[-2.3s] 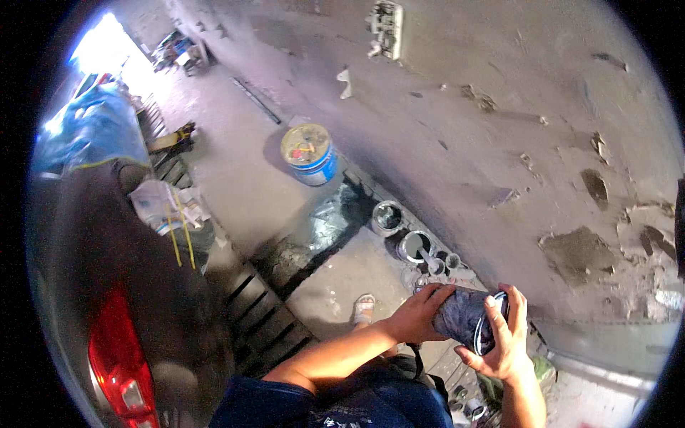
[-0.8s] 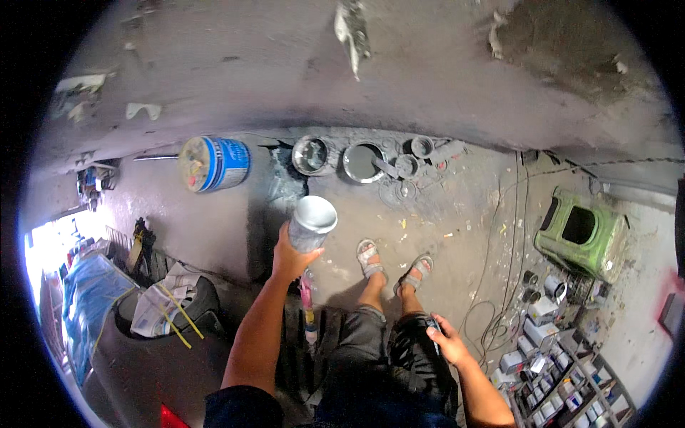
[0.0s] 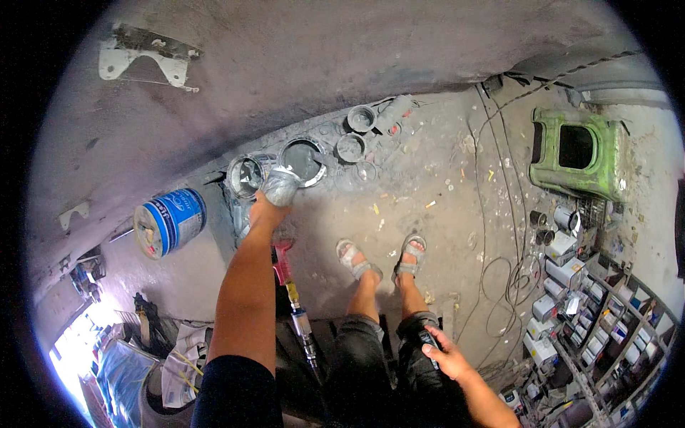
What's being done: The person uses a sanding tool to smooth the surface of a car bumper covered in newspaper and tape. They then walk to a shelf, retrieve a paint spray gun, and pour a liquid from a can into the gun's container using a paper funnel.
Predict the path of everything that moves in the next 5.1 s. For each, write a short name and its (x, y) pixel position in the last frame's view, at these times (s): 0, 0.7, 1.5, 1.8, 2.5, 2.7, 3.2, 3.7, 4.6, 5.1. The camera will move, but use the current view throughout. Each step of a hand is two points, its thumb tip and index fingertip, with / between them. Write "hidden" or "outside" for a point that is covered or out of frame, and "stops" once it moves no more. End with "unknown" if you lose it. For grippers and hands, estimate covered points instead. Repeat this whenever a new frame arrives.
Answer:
paint spray gun with cup: (280, 209) (219, 344) outside outside (199, 348) (199, 343) outside (593, 384) (573, 414) (601, 387)
round black cup lid: (430, 347) (377, 404) outside outside (495, 404) (497, 404) (532, 413) (545, 427) outside (567, 411)
left hand: (289, 209)/(261, 195) (255, 355)/(214, 330) outside outside (241, 369)/(252, 368) (247, 368)/(258, 371) outside/(411, 414) (556, 412)/(551, 413) (556, 427)/(556, 424) (579, 403)/(577, 403)
right hand: (423, 348)/(428, 328) (380, 412)/(356, 381) outside outside (522, 396)/(500, 391) (522, 395)/(503, 393) (545, 415)/(540, 400) outside/(554, 418) outside (587, 427)/(597, 424)

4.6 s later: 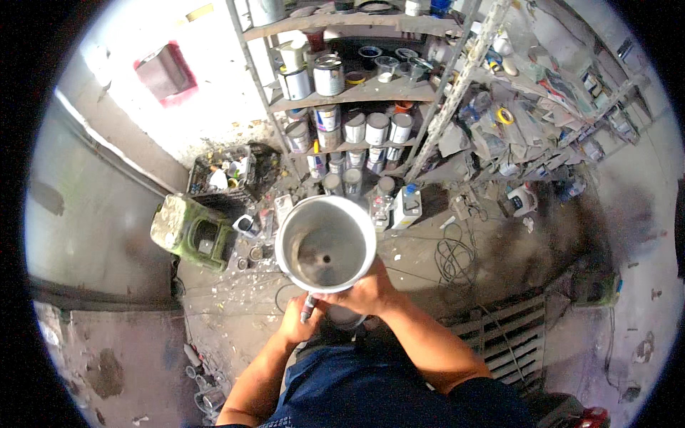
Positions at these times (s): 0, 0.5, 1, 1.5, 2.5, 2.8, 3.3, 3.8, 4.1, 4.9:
paint spray gun with cup: (324, 257) (306, 186) (230, 205) (244, 256) (270, 276) (287, 275) (294, 336) (269, 402) (279, 412) (255, 339)
round black cup lid: (345, 315) (348, 249) (291, 230) (318, 246) (336, 259) (351, 257) (344, 295) (303, 357) (306, 367) (283, 320)
white paper funnel: hidden hidden hidden (495, 35) (521, 5) (541, 53) (463, 212) (412, 332) (385, 345) (166, 260)
left hand: (322, 306)/(318, 307) (326, 233)/(331, 235) (277, 235)/(278, 234) (323, 262)/(316, 260) (343, 280)/(339, 283) (342, 274)/(340, 276) (335, 313)/(342, 316) (299, 376)/(306, 374) (304, 387)/(310, 382) (279, 338)/(280, 339)
right hand: (317, 299)/(334, 226) (331, 208)/(360, 143) (507, 108)/(505, 112) (493, 34)/(496, 36) (526, 14)/(526, 16) (557, 53)/(556, 51) (457, 190)/(451, 195) (398, 350)/(387, 345) (387, 358)/(368, 349) (184, 264)/(178, 250)

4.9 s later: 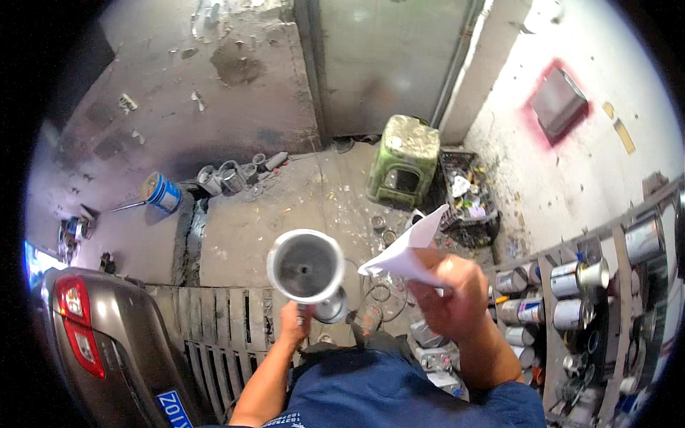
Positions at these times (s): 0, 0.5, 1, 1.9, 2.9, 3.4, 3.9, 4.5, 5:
paint spray gun with cup: (306, 274) (315, 260) (299, 230) (283, 196) (291, 218) (318, 227) (336, 240) (348, 231) (345, 230)
round black cup lid: (331, 307) hidden hidden (317, 227) (319, 244) (331, 246) (347, 251) stops
white paper funnel: (407, 253) (339, 253) (272, 192) (250, 176) (264, 200) (294, 210) (349, 213) (360, 210) (357, 207)
larger plastic paint cup: (389, 236) (389, 236) (389, 236) (389, 236) (389, 236) (395, 232) (393, 210) (361, 193) (355, 191)
left hand: (311, 304)/(309, 303) (327, 295)/(325, 290) (308, 268)/(311, 264) (304, 221)/(304, 221) (309, 239)/(309, 238) (321, 244)/(321, 242) (337, 248)/(338, 247) (342, 245)/(341, 246) (341, 244)/(339, 244)
right hand: (405, 287)/(423, 279) (343, 320)/(331, 277) (257, 262)/(271, 215) (382, 259)/(382, 259) (391, 245)/(390, 246) (394, 240)/(394, 241) (398, 219)/(396, 221) (370, 199)/(371, 203) (364, 196)/(366, 200)

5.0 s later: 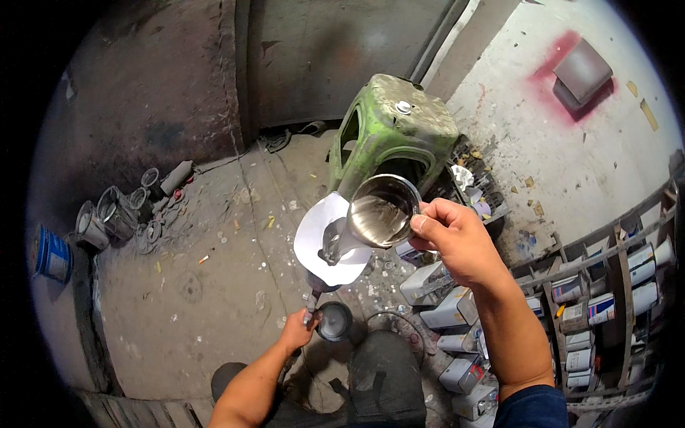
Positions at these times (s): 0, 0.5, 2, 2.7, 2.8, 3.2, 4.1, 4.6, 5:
paint spray gun with cup: (319, 289) (320, 289) (317, 282) (316, 281) (316, 281) (316, 281) (317, 284) (312, 298) (288, 327)
white paper funnel: (330, 242) (335, 241) (329, 233) (330, 232) (330, 232) (330, 232) (328, 234) (325, 238) (282, 253)
larger plastic paint cup: (384, 211) (385, 205) (359, 187) (356, 183) (355, 183) (353, 184) (384, 182) (413, 187) (407, 237)
left hand: (320, 317)/(314, 317) (322, 317)/(317, 315) (317, 310)/(313, 311) (318, 312)/(311, 312) (317, 310)/(311, 312) (318, 310)/(311, 311) (320, 317)/(314, 312) (313, 318)/(311, 315) (299, 323)/(301, 320)
right hand: (415, 221)/(421, 233) (416, 217)/(423, 222) (399, 203)/(409, 203) (394, 204)/(406, 208) (392, 203)/(404, 207) (389, 207)/(402, 210) (416, 191)/(412, 202) (438, 196)/(431, 202) (411, 252)/(409, 254)

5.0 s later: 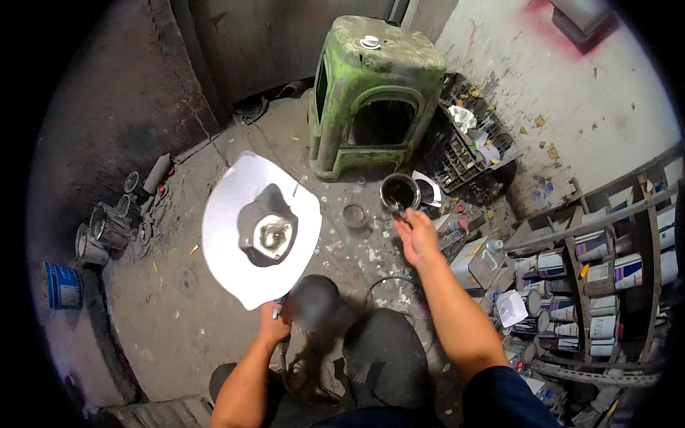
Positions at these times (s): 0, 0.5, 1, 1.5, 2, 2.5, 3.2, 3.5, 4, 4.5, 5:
paint spray gun with cup: (278, 310) (278, 287) (272, 289) (269, 312) (267, 335) (284, 283) (295, 265) stops
round black cup lid: (315, 301) (303, 314) (299, 314) (296, 319) (299, 314) (310, 304) (316, 301) stops
white paper funnel: (262, 230) (210, 285) (203, 289) (213, 298) (236, 261) (281, 217) (300, 210) (296, 209) stops
larger plastic paint cup: (399, 194) (387, 232) (388, 238) stops
clear plastic paint cup: (354, 217) (354, 217) (354, 217) (354, 217) (358, 207) (355, 151) (272, 161) (245, 163) (217, 171) (191, 173) (177, 180)
left hand: (290, 304)/(292, 301) (279, 324)/(278, 314) (276, 329)/(275, 321) (270, 331)/(269, 324) (278, 320)/(278, 318) (294, 310)/(290, 306) (301, 301)/(299, 299) (298, 300)/(298, 299) stops
right hand: (408, 210)/(406, 212) (391, 245)/(389, 244) (363, 240)/(359, 245) (359, 225)/(356, 227) (368, 216)/(365, 217) (393, 165)/(390, 175) (332, 166)/(348, 176) (315, 164)/(333, 170) (302, 165)/(321, 167) (296, 166)/(312, 164) (294, 167)/(309, 163)

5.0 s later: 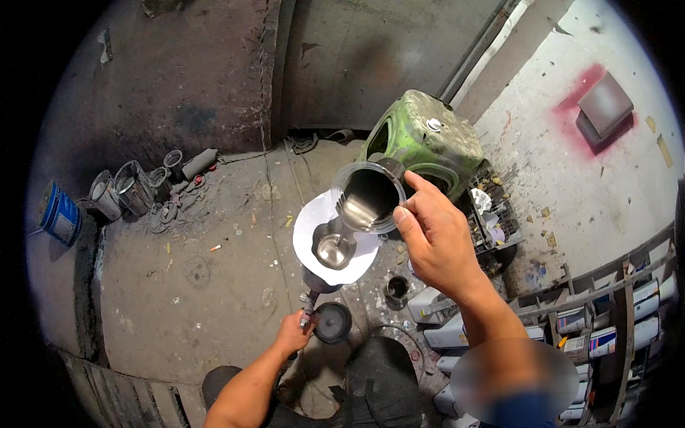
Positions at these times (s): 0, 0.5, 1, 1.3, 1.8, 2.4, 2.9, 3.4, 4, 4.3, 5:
paint spray gun with cup: (317, 289) (314, 292) (296, 317) (280, 346) (286, 340) (293, 332) (305, 287) (306, 277) (315, 270) (308, 274) (319, 354)
round black cup lid: (331, 322) (332, 324) (325, 327) (320, 334) (314, 341) (323, 333) (324, 325) (325, 323) (331, 326) (334, 329) (358, 394)
white paper funnel: (334, 242) (332, 242) (302, 248) (268, 267) (251, 290) (304, 262) (334, 234) (351, 236) (427, 244) (403, 285) (424, 260)
clear plastic paint cup: (369, 196) (398, 182) (410, 219) (381, 265) (377, 272) stops
left hand: (316, 319)/(309, 320) (316, 321)/(309, 321) (308, 325)/(305, 328) (298, 334)/(296, 334) (290, 345)/(288, 340) (304, 330)/(301, 330) (306, 326)/(300, 326) (306, 326)/(302, 323) (314, 324)/(311, 325) (314, 327)/(312, 328) (320, 412)/(314, 385)
right hand: (401, 213)/(408, 213) (423, 192)/(417, 204) (414, 232)/(411, 234) (377, 273)/(376, 273) (368, 285)/(361, 289) (361, 315)/(360, 285) (375, 290)/(375, 276) (395, 279)/(395, 270) (435, 269)/(435, 272) (401, 308)/(412, 298) (394, 326)/(329, 355)

